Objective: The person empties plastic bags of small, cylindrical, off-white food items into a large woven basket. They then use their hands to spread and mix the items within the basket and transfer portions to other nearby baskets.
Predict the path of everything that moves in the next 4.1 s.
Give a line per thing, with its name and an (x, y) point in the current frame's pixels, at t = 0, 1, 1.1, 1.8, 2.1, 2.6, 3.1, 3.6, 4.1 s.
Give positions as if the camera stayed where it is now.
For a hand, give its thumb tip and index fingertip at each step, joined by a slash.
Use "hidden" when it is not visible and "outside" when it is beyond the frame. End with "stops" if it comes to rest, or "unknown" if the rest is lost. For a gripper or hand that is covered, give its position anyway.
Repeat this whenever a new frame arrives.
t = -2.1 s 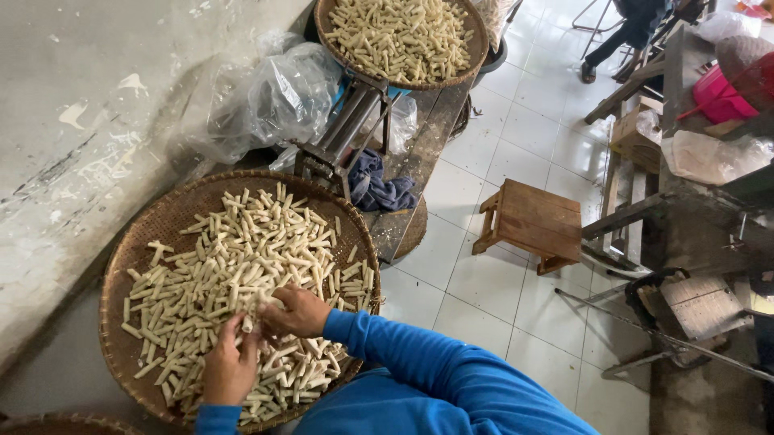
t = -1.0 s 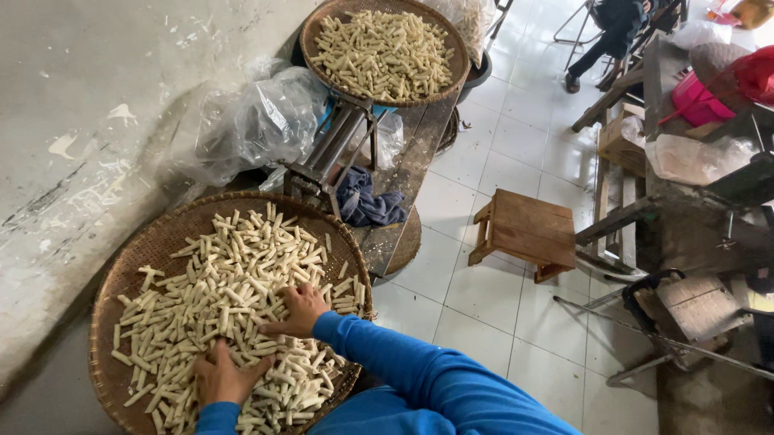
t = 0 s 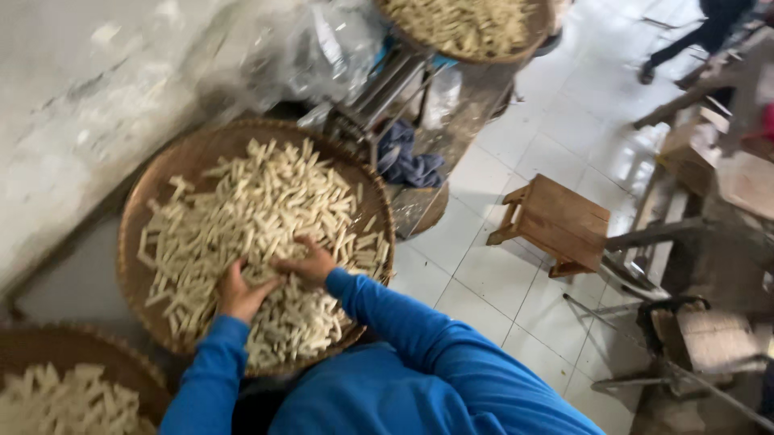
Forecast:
handful of off-white food sticks: hidden (257, 245) (263, 242) (273, 255) (269, 251) (215, 268) outside hidden hidden
left hand: (280, 279)/(244, 256) (255, 264)/(240, 235) (253, 263)/(240, 236) (292, 281)/(245, 244) (295, 282)/(249, 247) (250, 297)/(183, 270) outside outside (297, 361)/(272, 316)
right hand: (276, 264)/(296, 240) (289, 247)/(280, 229) (297, 249)/(284, 226) (274, 268)/(291, 239) (271, 265)/(281, 238) (216, 288)/(217, 254) outside (228, 256)/(223, 240) (326, 299)/(300, 262)

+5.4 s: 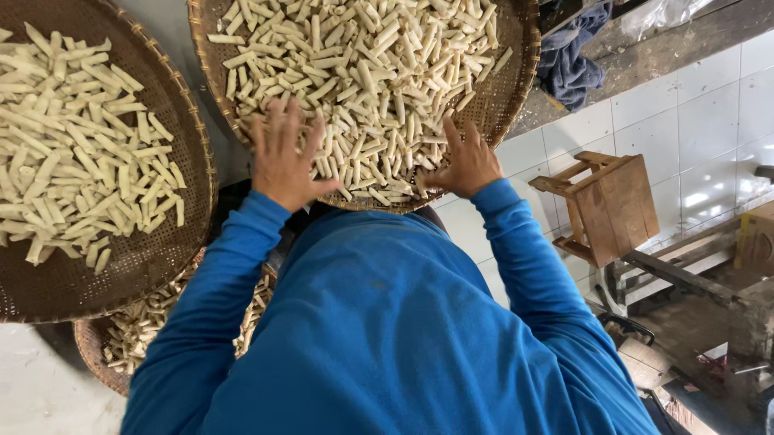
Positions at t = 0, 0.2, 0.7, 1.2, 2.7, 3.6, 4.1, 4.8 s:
handful of off-white food sticks: hidden hidden hidden (386, 106) (387, 51) (240, 60) outside hidden
left hand: (339, 181)/(317, 115) (360, 187)/(358, 125) (367, 157)/(348, 82) (391, 155)/(375, 81) (389, 102)/(366, 15) (271, 119)/(199, 24) outside (18, 108)/outside
right hand: (418, 184)/(445, 114) (408, 189)/(437, 121) (382, 140)/(413, 105) (387, 119)/(401, 96) (384, 63)/(420, 26) (229, 89)/(228, 20) outside (234, 72)/(235, 45)

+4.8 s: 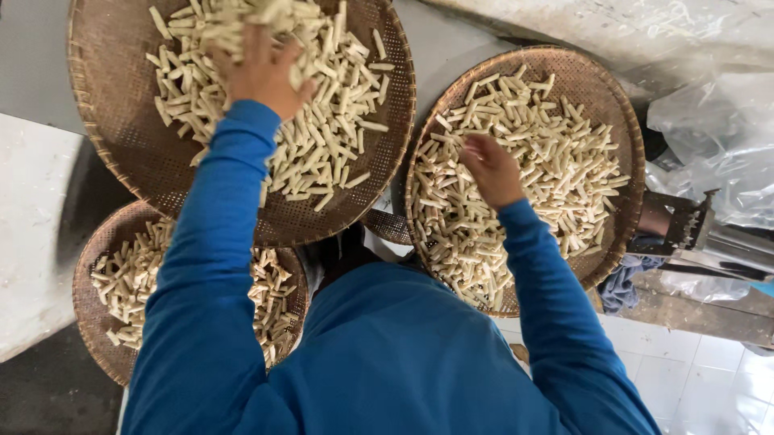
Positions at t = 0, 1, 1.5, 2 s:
large woven basket of off-white sticks: (526, 180) (526, 180) (508, 190) (515, 189)
left hand: (314, 78)/(293, 36) (384, 208)/(370, 190) (417, 210)/(416, 213) (413, 200)/(406, 211)
right hand: (464, 154)/(469, 138) (500, 269)/(523, 252) (547, 305)/(548, 298) (549, 301)/(547, 302)

